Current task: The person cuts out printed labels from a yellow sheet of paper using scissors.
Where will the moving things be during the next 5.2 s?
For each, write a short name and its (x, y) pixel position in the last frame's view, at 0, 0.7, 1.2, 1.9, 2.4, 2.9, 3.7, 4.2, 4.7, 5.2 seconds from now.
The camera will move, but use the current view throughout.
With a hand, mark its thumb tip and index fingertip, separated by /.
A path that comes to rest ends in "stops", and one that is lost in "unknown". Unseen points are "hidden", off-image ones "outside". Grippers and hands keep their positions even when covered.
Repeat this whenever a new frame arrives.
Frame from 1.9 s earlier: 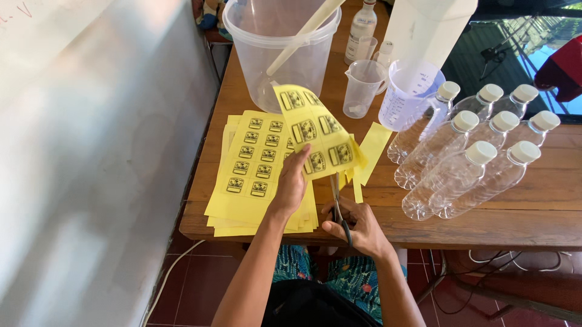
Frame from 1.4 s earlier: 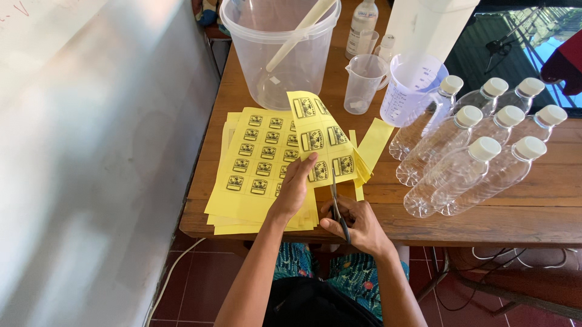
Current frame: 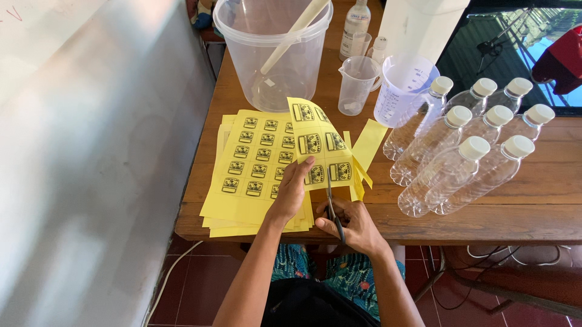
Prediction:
yellow printed label sheet: (322, 145) (322, 145) (322, 145) (321, 145) (319, 145) (319, 145) (318, 146) (311, 152) (308, 152) (305, 153)
left hand: (304, 163)/(320, 164) (306, 163)/(322, 163) (304, 165)/(318, 165) (305, 164)/(319, 167) (304, 163)/(319, 162) (302, 167)/(316, 165) (325, 175)/(325, 156) (304, 183)/(294, 163) (307, 184)/(301, 166) (305, 183)/(304, 173)
right hand: (316, 220)/(317, 214) (317, 221)/(317, 214) (316, 223)/(317, 215) (316, 222)/(317, 214) (316, 221)/(319, 218) (315, 219)/(320, 220) (315, 217)/(321, 221) (310, 223)/(319, 229) stops

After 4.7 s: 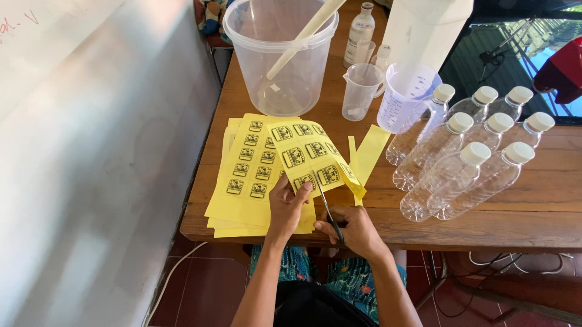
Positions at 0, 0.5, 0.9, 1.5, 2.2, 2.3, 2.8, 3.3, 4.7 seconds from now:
black-handled scissors: (328, 212) (326, 211) (327, 213) (328, 212) (328, 211) (328, 211) (329, 216) (342, 205) (372, 161)
yellow printed label sheet: (312, 154) (309, 156) (303, 156) (308, 159) (308, 158) (308, 159) (300, 158) (281, 155) (307, 155)
left hand: (310, 186)/(305, 168) (308, 184)/(307, 175) (305, 182)/(308, 175) (308, 186)/(310, 179) (309, 187)/(311, 179) (309, 187)/(310, 179) (304, 182)/(308, 171) (302, 185)/(293, 165) (289, 162)/(295, 150)
right hand: (313, 226)/(322, 230) (315, 224)/(321, 227) (313, 228)/(320, 227) (315, 227)/(320, 226) (315, 226)/(321, 227) (315, 226)/(321, 226) (314, 231)/(321, 229) (322, 219)/(324, 211) (332, 178)/(350, 139)

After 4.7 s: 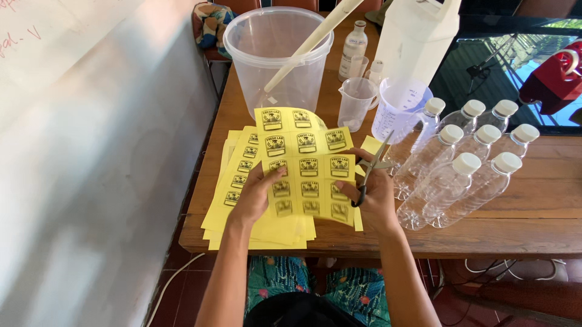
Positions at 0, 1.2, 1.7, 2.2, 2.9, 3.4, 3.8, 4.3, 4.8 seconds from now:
black-handled scissors: (369, 171) (329, 211) (323, 214) (324, 217) (324, 215) (324, 214) stops
yellow printed label sheet: (306, 165) (267, 135) (280, 146) stops
left hand: (288, 173)/(294, 161) (243, 145)/(246, 129) (251, 151)/(254, 134) stops
right hand: (331, 187)/(348, 150) (310, 219)/(319, 213) (307, 231)/(316, 224) (308, 232)/(314, 224) (308, 229)/(312, 215) (309, 227)/(311, 215) (310, 225)/(312, 217) (308, 223)/(312, 219) (308, 222)/(314, 221)

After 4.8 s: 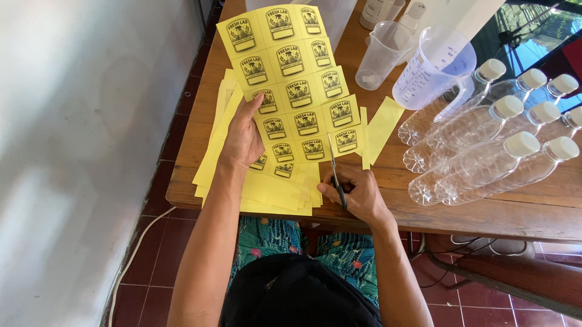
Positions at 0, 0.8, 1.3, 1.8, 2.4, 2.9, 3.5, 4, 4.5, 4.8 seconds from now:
yellow printed label sheet: (297, 93) (297, 93) (295, 94) (293, 95) (290, 95) (292, 97) (300, 106) stops
left hand: (261, 95)/(263, 76) (261, 95)/(260, 78) (283, 115)/(275, 85) (295, 123)/(283, 90) (293, 121)/(283, 90) (292, 122)/(283, 90) (306, 137)/(298, 97) (306, 140)/(301, 100) stops

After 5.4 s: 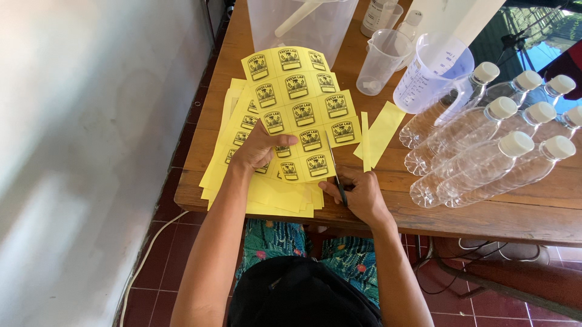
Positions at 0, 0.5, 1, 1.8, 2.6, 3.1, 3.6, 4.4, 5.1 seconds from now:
yellow printed label sheet: (302, 114) (304, 117) (309, 120) (309, 121) (309, 123) (312, 129) (311, 129) (311, 134) (312, 134)
left hand: (303, 143)/(297, 105) (304, 147)/(301, 108) (307, 153)/(307, 113) (309, 152)/(309, 112) (307, 156)/(307, 112) (311, 164)/(316, 116) (309, 165)/(315, 117) (308, 171)/(314, 123) (307, 170)/(313, 122)

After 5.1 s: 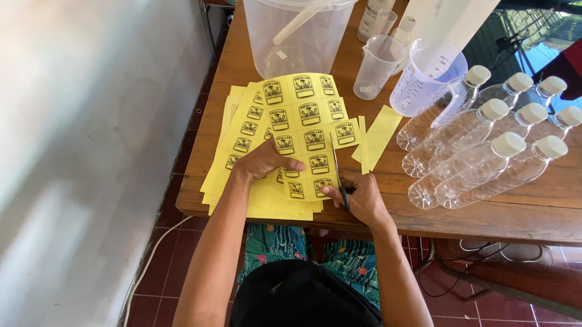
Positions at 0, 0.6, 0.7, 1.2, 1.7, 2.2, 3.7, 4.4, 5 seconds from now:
yellow printed label sheet: (310, 138) (310, 138) (310, 138) (309, 137) (305, 136) (315, 148) (321, 153) (324, 158) (321, 158)
left hand: (306, 173)/(311, 126) (306, 173)/(311, 125) (307, 173)/(311, 125) (306, 175)/(312, 127) (306, 163)/(310, 123) (308, 168)/(314, 130) (313, 180)/(324, 153) (318, 146)/(309, 152) (317, 150)/(315, 148)
right hand: (321, 188)/(326, 192) (321, 188)/(325, 190) (321, 187)/(325, 189) (323, 187)/(328, 192) (320, 193)/(332, 206) (325, 194)/(332, 202) (326, 183)/(330, 187) stops

